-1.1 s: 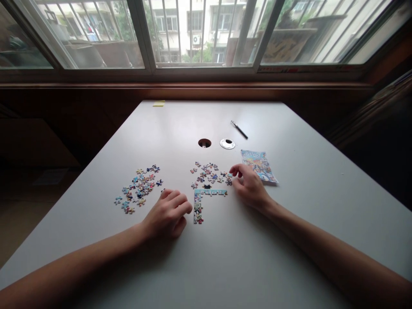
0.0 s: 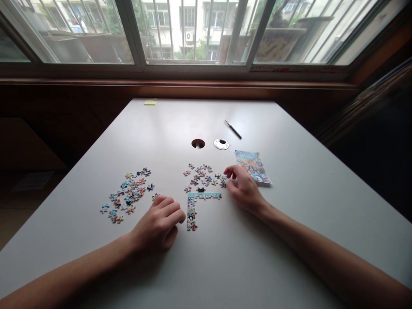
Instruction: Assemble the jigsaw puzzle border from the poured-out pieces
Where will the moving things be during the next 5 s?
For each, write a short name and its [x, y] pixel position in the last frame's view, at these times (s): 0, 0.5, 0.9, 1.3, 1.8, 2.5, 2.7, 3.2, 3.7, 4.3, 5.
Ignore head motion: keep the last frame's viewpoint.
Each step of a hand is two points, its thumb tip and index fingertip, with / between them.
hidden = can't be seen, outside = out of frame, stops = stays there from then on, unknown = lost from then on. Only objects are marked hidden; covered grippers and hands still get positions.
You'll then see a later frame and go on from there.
colorful jigsaw edge piece: [188, 189] [188, 189] [188, 189] [186, 188] [176, 205] [177, 205] [179, 206] [185, 214] [188, 224] [192, 237] [191, 238]
left hand: [171, 223]/[178, 226] [172, 225]/[177, 228] [173, 224]/[177, 229] [177, 208]/[190, 191] [174, 207]/[177, 203] [172, 206]/[175, 206] [173, 205]/[176, 205] [182, 215]/[184, 215] [189, 234]/[192, 234] [188, 237]/[195, 239] [176, 224]/[181, 226]

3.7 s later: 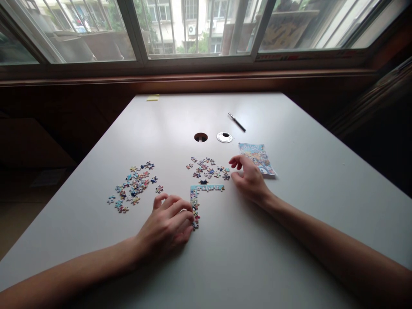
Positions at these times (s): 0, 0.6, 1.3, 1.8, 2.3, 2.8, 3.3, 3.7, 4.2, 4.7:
colorful jigsaw edge piece: [191, 213] [195, 226] [194, 227] [195, 225] [196, 225] [195, 223] stops
left hand: [192, 222]/[194, 223] [191, 225]/[198, 228] [179, 213]/[184, 215] [192, 225]/[197, 225] [193, 225]/[198, 221] [191, 224]/[198, 211] [187, 218]/[194, 208] [191, 221]/[198, 209] [183, 218]/[187, 219] [175, 250]/[182, 246]
right hand: [237, 173]/[231, 165] [237, 173]/[230, 165] [237, 173]/[231, 165] [237, 173]/[231, 165] [237, 173]/[231, 165] [221, 186]/[220, 188] [224, 178]/[223, 181] [221, 184]/[217, 184] [227, 174]/[225, 176] [234, 175]/[245, 178]

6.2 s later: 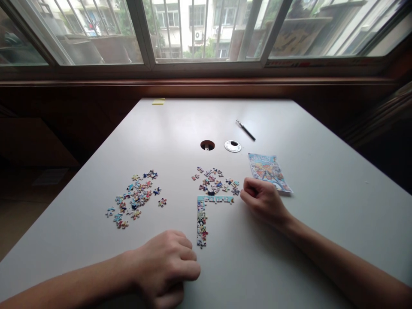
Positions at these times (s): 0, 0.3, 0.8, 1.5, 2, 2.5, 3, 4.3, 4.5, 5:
right hand: [245, 193]/[257, 197] [246, 193]/[257, 197] [246, 193]/[257, 197] [246, 195]/[258, 198] [246, 195]/[257, 198] [246, 195]/[258, 198] [246, 195]/[257, 198] [244, 185]/[251, 188] stops

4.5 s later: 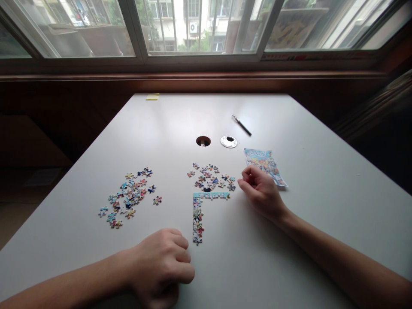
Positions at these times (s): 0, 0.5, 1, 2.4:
left hand: [165, 288]/[172, 278] [166, 288]/[172, 277] [170, 290]/[172, 278] [191, 250]/[199, 247]
right hand: [239, 181]/[247, 184] [237, 182]/[244, 184] [236, 183]/[239, 183] [208, 251]/[203, 251]

